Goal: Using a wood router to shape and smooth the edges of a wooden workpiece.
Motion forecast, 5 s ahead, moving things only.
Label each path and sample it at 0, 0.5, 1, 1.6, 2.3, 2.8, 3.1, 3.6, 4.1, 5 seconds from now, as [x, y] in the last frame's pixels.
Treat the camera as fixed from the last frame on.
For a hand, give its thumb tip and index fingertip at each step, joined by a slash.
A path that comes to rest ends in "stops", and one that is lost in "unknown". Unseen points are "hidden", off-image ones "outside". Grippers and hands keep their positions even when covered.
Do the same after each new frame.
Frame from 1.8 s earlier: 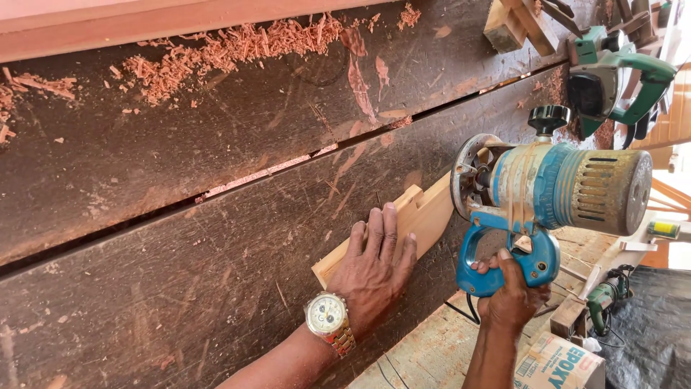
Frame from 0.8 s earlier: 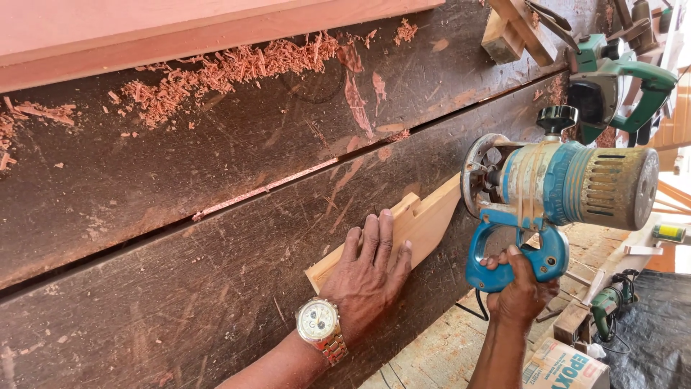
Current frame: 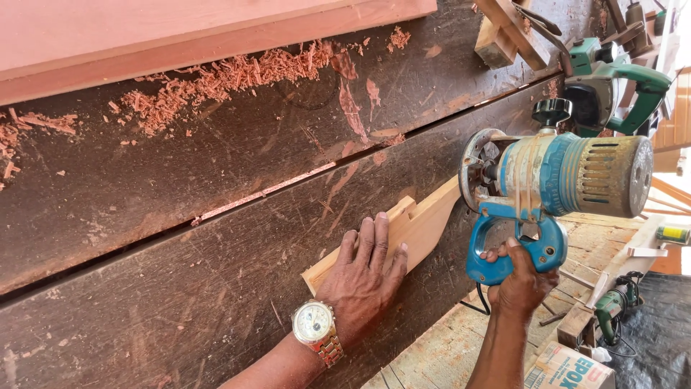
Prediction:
blue electric wood router: [548, 182] [545, 176] [554, 172] [557, 259] [517, 248] [501, 242] [501, 245] [478, 226] [497, 229] [503, 236]
pale curved notched wooden piece: [399, 234] [398, 234] [405, 231] [400, 236] [372, 233] [349, 217] [350, 217] [280, 180] [285, 191] [297, 217]
left hand: [385, 277]/[398, 241] [384, 276]/[398, 241] [386, 273]/[401, 241] [379, 310]/[401, 252] [346, 295]/[359, 238] [315, 273]/[322, 227] [316, 271]/[323, 226] [261, 208]/[249, 173] unknown
right hand: [512, 240]/[523, 235] [511, 235]/[520, 231] [515, 229]/[529, 222] [516, 306]/[528, 294] [509, 293]/[508, 289] [517, 296]/[515, 298] [521, 300]/[517, 302] [513, 282]/[505, 274] [538, 271]/[530, 258] [524, 276]/[518, 269]

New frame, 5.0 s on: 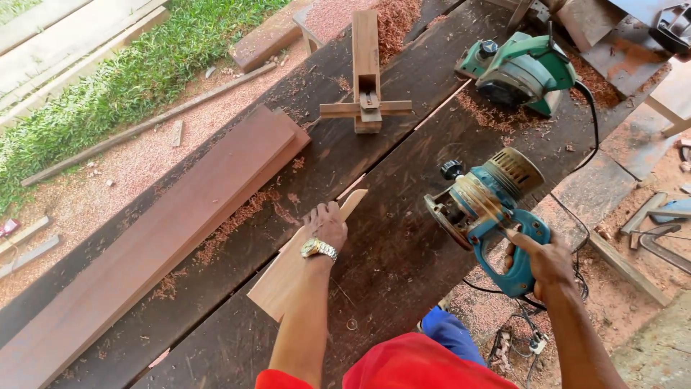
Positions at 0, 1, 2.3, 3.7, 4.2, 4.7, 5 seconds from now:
blue electric wood router: [486, 205] [449, 191] [449, 192] [430, 201] stops
pale curved notched wooden piece: [297, 259] [321, 338] [378, 267] stops
left hand: [343, 223]/[334, 210] [363, 299]/[359, 278] unknown
right hand: [513, 236]/[522, 229] [501, 204]/[498, 206] [516, 206]/[519, 218] [638, 236]/[632, 241] outside outside outside

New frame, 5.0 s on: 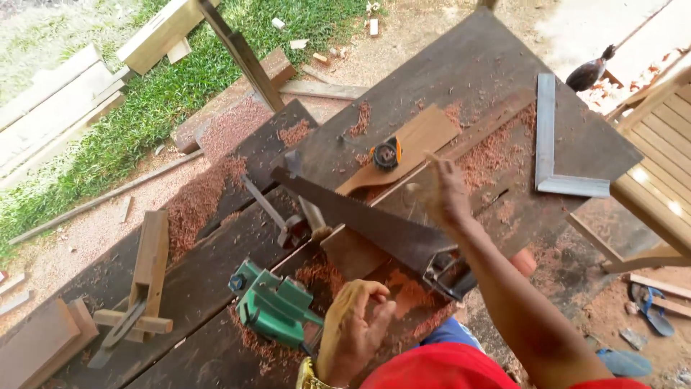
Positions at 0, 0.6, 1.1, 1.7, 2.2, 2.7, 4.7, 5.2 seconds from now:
tan notched wooden piece with square end: [407, 146] [407, 146] [428, 162] [421, 149] [401, 161] [309, 267] hidden outside
black and orange tape measure: [387, 155] [389, 151] [535, 167] [512, 191] [463, 181] [372, 182] outside outside
left hand: [391, 303]/[381, 294] [376, 197]/[369, 178] [389, 200]/[382, 180] [381, 182]/[387, 163] [379, 211]/[368, 181] [333, 331]/[337, 335] unknown
right hand: [410, 188]/[429, 151] [390, 166]/[389, 137] [522, 179]/[545, 158] [505, 201]/[524, 176] [456, 190]/[470, 162] [373, 195]/[363, 167] outside outside

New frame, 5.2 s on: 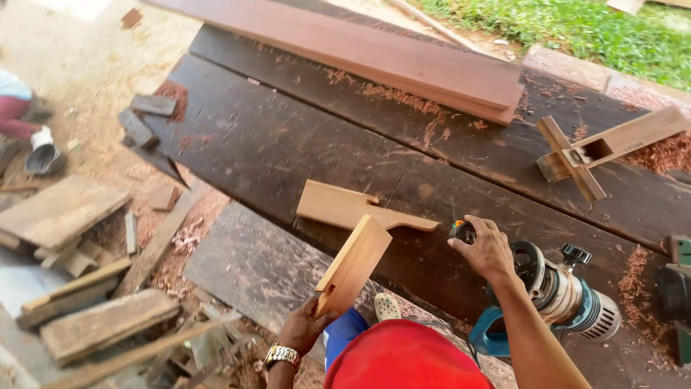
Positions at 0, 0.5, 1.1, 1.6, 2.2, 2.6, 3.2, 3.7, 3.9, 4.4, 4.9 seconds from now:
blue electric wood router: [556, 297] [556, 297] [556, 297] [556, 297] [556, 297] [511, 299] [511, 315] [516, 300] [521, 298] [522, 298] [514, 345]
tan notched wooden piece with square end: [351, 267] [345, 218] [302, 144] [351, 204] [393, 213] [397, 212] [426, 229] [425, 229] [424, 228] [424, 223] [428, 239]
black and orange tape measure: [462, 232] [435, 172] [414, 128] [401, 126] stops
left hand: [335, 314]/[322, 304] [313, 242]/[307, 232] [270, 154]/[273, 141] [303, 199]/[314, 185] [349, 213]/[367, 190] [343, 217]/[355, 199] [366, 249]/[376, 227] [365, 253]/[378, 229] [362, 254]/[375, 228] [353, 233]/[369, 212] [351, 228]/[372, 210]
right hand: [450, 242]/[468, 215] [419, 174]/[442, 155] [403, 126]/[425, 103] [373, 253]/[363, 265] [472, 334]/[492, 359] [493, 349]/[527, 380] [497, 357]/[496, 370] [511, 343]/[502, 336] [517, 343]/[512, 331] [506, 335]/[506, 330] [485, 386]/[487, 379]

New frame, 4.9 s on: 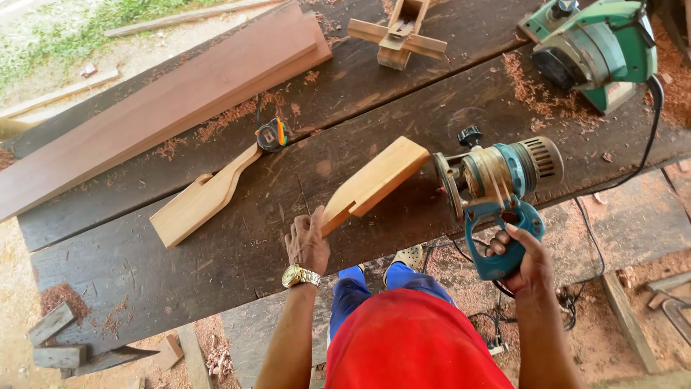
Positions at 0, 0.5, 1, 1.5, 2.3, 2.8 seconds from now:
blue electric wood router: [497, 180] [470, 210] [370, 190] [341, 198] stops
tan notched wooden piece with square end: [376, 184] [378, 183] [362, 159] stops
left hand: [322, 239]/[320, 211] [343, 236]/[333, 204] [347, 199]/[344, 180] [359, 199]/[363, 188] stops
right hand: [510, 227]/[506, 221] [479, 269]/[485, 250] [380, 248]/[394, 235] [364, 244]/[382, 224] [354, 239]/[377, 224] [358, 236]/[376, 220]

